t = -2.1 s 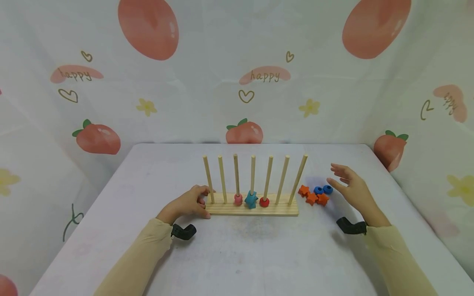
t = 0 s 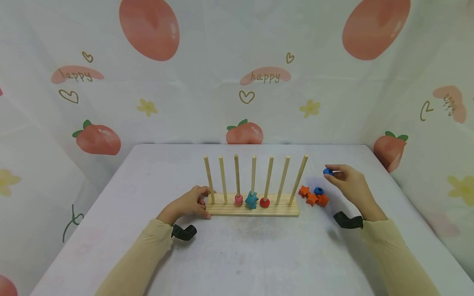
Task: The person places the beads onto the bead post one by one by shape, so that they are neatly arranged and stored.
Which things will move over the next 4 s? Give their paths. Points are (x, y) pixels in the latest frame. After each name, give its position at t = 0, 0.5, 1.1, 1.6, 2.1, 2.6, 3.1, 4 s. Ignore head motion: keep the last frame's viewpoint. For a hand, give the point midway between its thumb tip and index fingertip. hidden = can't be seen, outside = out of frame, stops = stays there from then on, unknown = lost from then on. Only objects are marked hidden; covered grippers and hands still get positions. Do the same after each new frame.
blue round bead: (327, 172) (322, 157) (303, 153) (286, 151) (276, 151) (273, 155) (271, 161) (265, 198)
right hand: (325, 171) (320, 158) (302, 155) (283, 153) (272, 153) (269, 157) (269, 158) (291, 152)

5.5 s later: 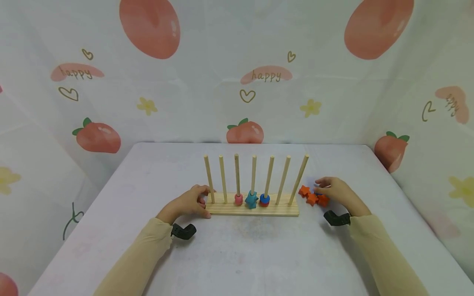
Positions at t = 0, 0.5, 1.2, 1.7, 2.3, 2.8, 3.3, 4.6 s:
blue round bead: (318, 188) (319, 189) (319, 182) (317, 165) (317, 150) (296, 151) (279, 153) (273, 155)
right hand: (314, 189) (315, 192) (315, 184) (313, 164) (314, 149) (293, 152) (277, 155) (270, 157)

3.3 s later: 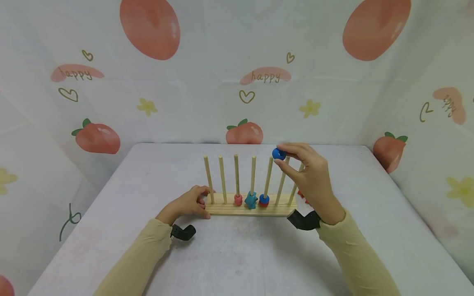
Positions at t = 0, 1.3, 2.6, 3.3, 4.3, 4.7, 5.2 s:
blue round bead: (278, 154) (272, 155) (265, 195) stops
orange star bead: (323, 200) (323, 200) (323, 200) (323, 200) (325, 197) (327, 187) (325, 176)
right hand: (276, 155) (270, 157) (316, 172) (320, 188) (323, 201) (323, 189) (320, 175)

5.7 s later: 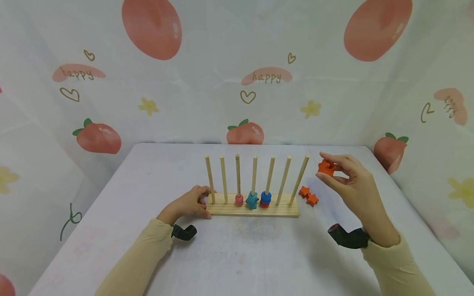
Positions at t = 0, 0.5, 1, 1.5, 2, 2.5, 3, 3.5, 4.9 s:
orange star bead: (326, 168) (319, 160) (313, 149) (305, 142) (292, 150) (291, 153) (278, 201) stops
right hand: (319, 166) (314, 161) (310, 147) (303, 144) (291, 150) (290, 153) (291, 153) (297, 154) (309, 201)

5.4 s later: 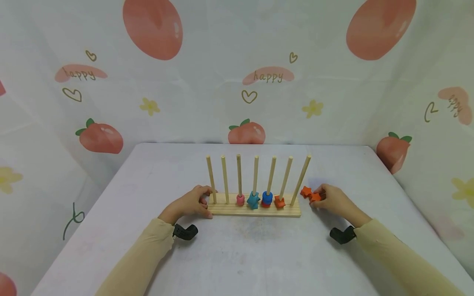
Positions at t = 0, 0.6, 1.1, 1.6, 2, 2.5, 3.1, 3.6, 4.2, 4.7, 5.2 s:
orange star bead: (315, 197) (318, 191) (320, 175) (328, 155) (324, 145) (303, 149) (294, 152) (281, 195) stops
right hand: (313, 202) (313, 192) (316, 174) (326, 154) (323, 145) (301, 146) (291, 153) (292, 153) (293, 153) (307, 156) (307, 170)

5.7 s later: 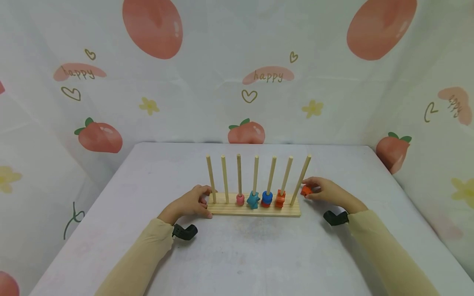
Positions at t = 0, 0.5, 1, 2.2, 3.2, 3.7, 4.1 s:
orange star bead: (306, 191) (307, 190) (309, 189) (311, 182) (317, 160) (323, 145) (317, 143)
right hand: (303, 192) (304, 193) (306, 190) (308, 185) (311, 160) (318, 145) (312, 143)

